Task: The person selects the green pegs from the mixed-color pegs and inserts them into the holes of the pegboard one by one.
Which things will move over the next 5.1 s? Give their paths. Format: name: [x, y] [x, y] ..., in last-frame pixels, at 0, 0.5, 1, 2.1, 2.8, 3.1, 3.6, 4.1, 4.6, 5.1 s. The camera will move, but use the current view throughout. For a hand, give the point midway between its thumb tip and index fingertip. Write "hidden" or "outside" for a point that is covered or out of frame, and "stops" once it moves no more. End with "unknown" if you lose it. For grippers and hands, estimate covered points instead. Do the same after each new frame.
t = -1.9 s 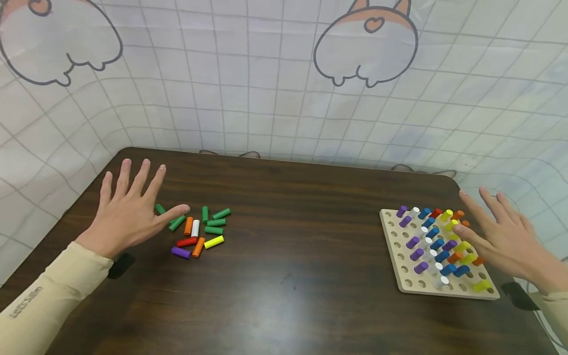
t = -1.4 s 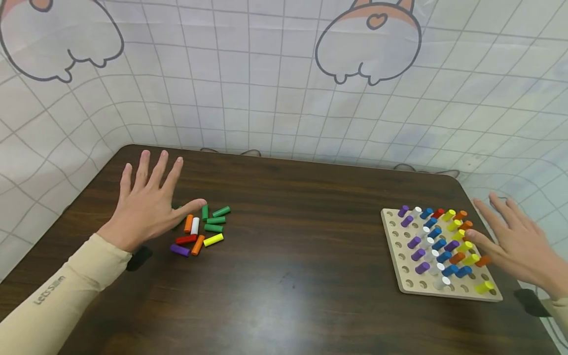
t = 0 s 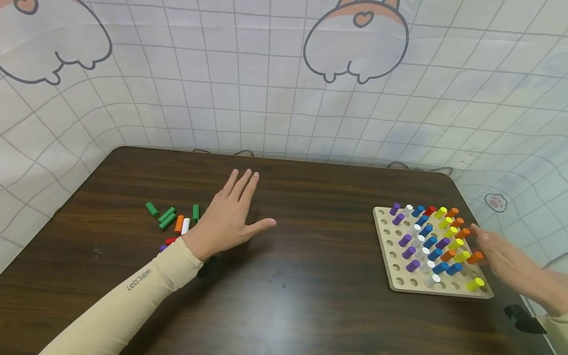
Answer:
wooden pegboard with colored pegs: [428, 248] [428, 248] [428, 248] [428, 248] [428, 248] [418, 249] [406, 248] [393, 244] [375, 241] [354, 238]
left hand: [265, 197] [290, 208] [305, 214] [364, 231] [386, 240] [377, 250] [362, 242] [350, 239] [332, 237] [312, 234]
right hand: [464, 227] [465, 228] [463, 229] [465, 228] [467, 228] [464, 229] [438, 249] [423, 245] [407, 242] [387, 239]

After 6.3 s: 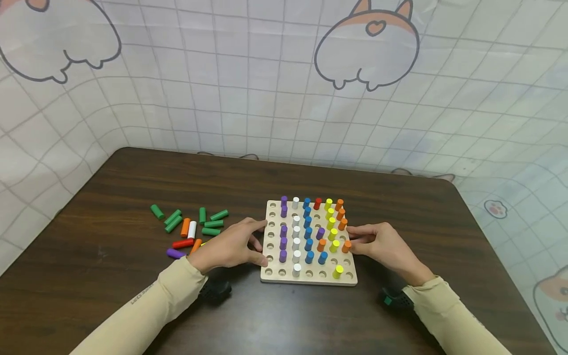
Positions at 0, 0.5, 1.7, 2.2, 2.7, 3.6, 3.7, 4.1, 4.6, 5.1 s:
left hand: [268, 239] [264, 239] [263, 233] [246, 206] [205, 177] [160, 193] [158, 194] [157, 200] [163, 199] [165, 199]

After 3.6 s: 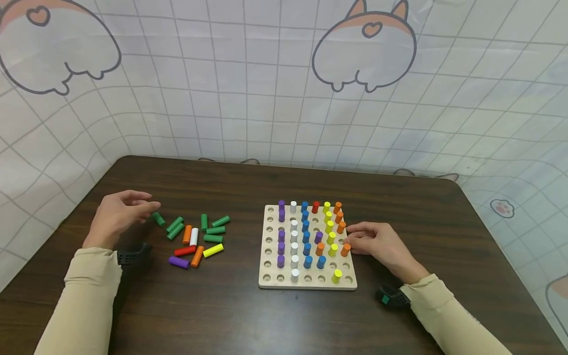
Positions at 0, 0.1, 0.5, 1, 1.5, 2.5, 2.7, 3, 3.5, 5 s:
green peg: [158, 218] [158, 218] [160, 218] [166, 218] [163, 217] [162, 213] [161, 212] [161, 210] [164, 208] [191, 195]
left hand: [162, 200] [159, 201] [159, 207] [165, 206] [167, 206] [166, 211] [166, 209] [168, 204] [171, 204] [196, 194]

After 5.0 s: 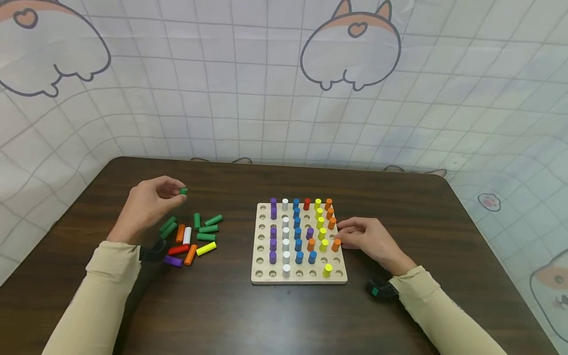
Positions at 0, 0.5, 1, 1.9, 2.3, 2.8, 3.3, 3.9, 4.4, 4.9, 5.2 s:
green peg: [183, 194] [202, 189] [221, 186] [251, 183] [259, 184] [262, 191] [262, 197] [262, 199] stops
left hand: [188, 193] [206, 189] [223, 186] [253, 182] [261, 185] [264, 191] [263, 195] [263, 198] stops

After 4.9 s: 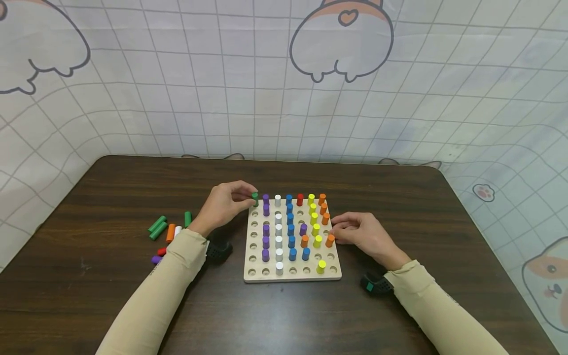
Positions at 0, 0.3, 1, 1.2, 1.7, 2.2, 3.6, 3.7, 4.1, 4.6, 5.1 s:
left hand: [256, 198] [255, 198] [255, 197] [254, 197] [250, 195] [239, 186] [190, 195] [187, 196] [175, 202] [165, 212] [165, 218]

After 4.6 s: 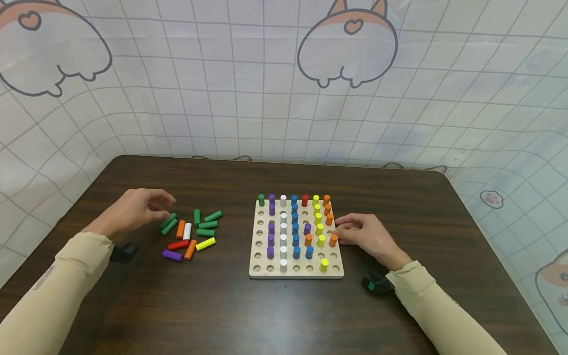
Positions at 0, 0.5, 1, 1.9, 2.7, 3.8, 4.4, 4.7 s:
green peg: [169, 220] [170, 219] [171, 217] [171, 216] [170, 210] [192, 202] [210, 199] [223, 197]
left hand: [176, 209] [176, 215] [177, 216] [178, 216] [179, 208] [197, 202] [215, 201] [226, 199]

